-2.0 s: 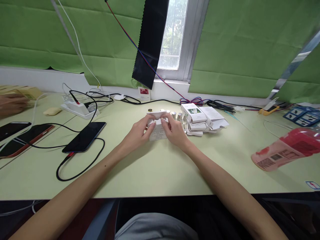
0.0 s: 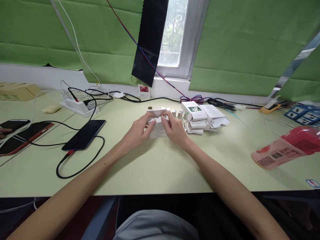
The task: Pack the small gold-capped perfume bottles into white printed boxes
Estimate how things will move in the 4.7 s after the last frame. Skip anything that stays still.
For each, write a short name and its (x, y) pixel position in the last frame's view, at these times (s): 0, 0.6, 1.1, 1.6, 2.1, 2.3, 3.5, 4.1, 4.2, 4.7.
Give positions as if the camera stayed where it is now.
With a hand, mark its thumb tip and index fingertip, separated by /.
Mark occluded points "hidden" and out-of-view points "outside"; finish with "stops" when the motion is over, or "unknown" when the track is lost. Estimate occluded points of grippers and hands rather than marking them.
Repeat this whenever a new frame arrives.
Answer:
left hand: (155, 121)/(158, 119) (155, 121)/(157, 119) (159, 126)/(157, 119) (157, 123)/(157, 121) (156, 123)/(156, 121) (156, 123)/(156, 121) (153, 120)/(153, 114) (152, 121)/(156, 119) (151, 121)/(157, 119) (145, 120)/(155, 117)
right hand: (162, 118)/(161, 119) (162, 118)/(161, 119) (162, 119)/(161, 119) (162, 118)/(161, 119) (162, 118)/(162, 121) (161, 118)/(163, 124) (164, 118)/(167, 108) (164, 119)/(159, 118) stops

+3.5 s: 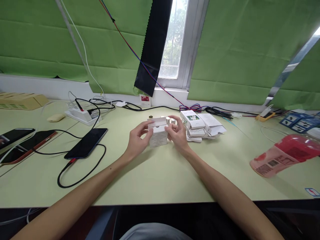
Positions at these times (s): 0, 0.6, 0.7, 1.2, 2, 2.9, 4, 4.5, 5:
left hand: (154, 129)/(154, 123) (153, 129)/(157, 128) (152, 129)/(158, 127) (147, 129)/(156, 126) (156, 130)/(158, 127) stops
right hand: (165, 126)/(167, 117) (165, 128)/(160, 127) stops

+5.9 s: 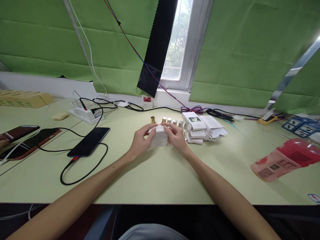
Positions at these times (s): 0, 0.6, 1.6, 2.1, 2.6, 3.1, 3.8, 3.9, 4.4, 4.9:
left hand: (156, 128)/(159, 126) (156, 128)/(157, 130) (156, 129)/(156, 131) (160, 132)/(158, 131) (164, 144)/(159, 123) (166, 146)/(158, 123) (163, 142)/(156, 126) (163, 141)/(157, 129) (161, 141)/(156, 126) (161, 144)/(157, 126)
right hand: (163, 126)/(160, 127) (165, 127)/(160, 127) (165, 125)/(161, 125) (163, 127)/(162, 126) (160, 130)/(162, 123) (160, 133)/(162, 122) (162, 131)/(160, 126) (160, 132)/(159, 126) (157, 135)/(156, 128) (154, 137)/(151, 129)

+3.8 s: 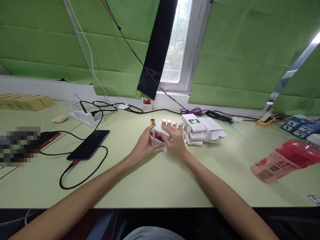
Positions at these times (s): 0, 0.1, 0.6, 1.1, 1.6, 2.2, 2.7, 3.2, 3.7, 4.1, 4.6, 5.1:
white box with red flower print: (159, 137) (160, 137) (158, 138) (157, 139) (141, 132) (135, 130) (130, 126) (133, 129) (136, 132) (137, 133) stops
left hand: (164, 144)/(156, 128) (163, 143)/(158, 131) (161, 143)/(156, 128) (161, 146)/(157, 128) (147, 136)/(139, 125) (142, 128)/(131, 119) (136, 122)/(123, 116) unknown
right hand: (162, 133)/(160, 128) (160, 134)/(159, 128) (158, 137)/(156, 130) (155, 140)/(152, 131) (154, 139)/(154, 129) (154, 140)/(152, 132) (154, 140)/(152, 133) (153, 141)/(151, 135) (152, 142)/(150, 137) (152, 143)/(149, 138) (150, 145)/(149, 140) (150, 146)/(148, 142)

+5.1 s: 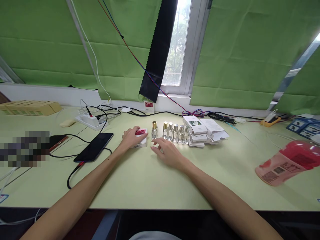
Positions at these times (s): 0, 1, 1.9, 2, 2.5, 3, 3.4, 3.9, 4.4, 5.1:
left hand: (147, 133)/(140, 129) (143, 129)/(141, 127) (154, 137)/(153, 122) (154, 137)/(153, 123) (157, 138)/(156, 122) (155, 138)/(156, 124) (155, 138)/(157, 124) (158, 139)/(158, 124) stops
right hand: (152, 148)/(151, 144) (152, 149)/(151, 148) (152, 151)/(151, 150) (152, 151)/(151, 150) (152, 152)/(151, 151) (152, 152)/(153, 154) (152, 152)/(152, 154) (153, 151)/(152, 154) (157, 148)/(153, 150) (159, 144)/(156, 137)

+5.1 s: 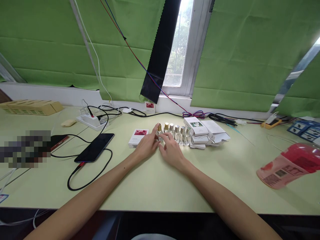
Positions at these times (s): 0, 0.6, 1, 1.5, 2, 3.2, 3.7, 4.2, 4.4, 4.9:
right hand: (160, 145)/(157, 138) (161, 146)/(157, 135) (161, 147)/(157, 135) (161, 147)/(157, 134) (160, 148)/(156, 137) (160, 149)/(157, 142) (160, 149)/(156, 142) (160, 150)/(157, 145) stops

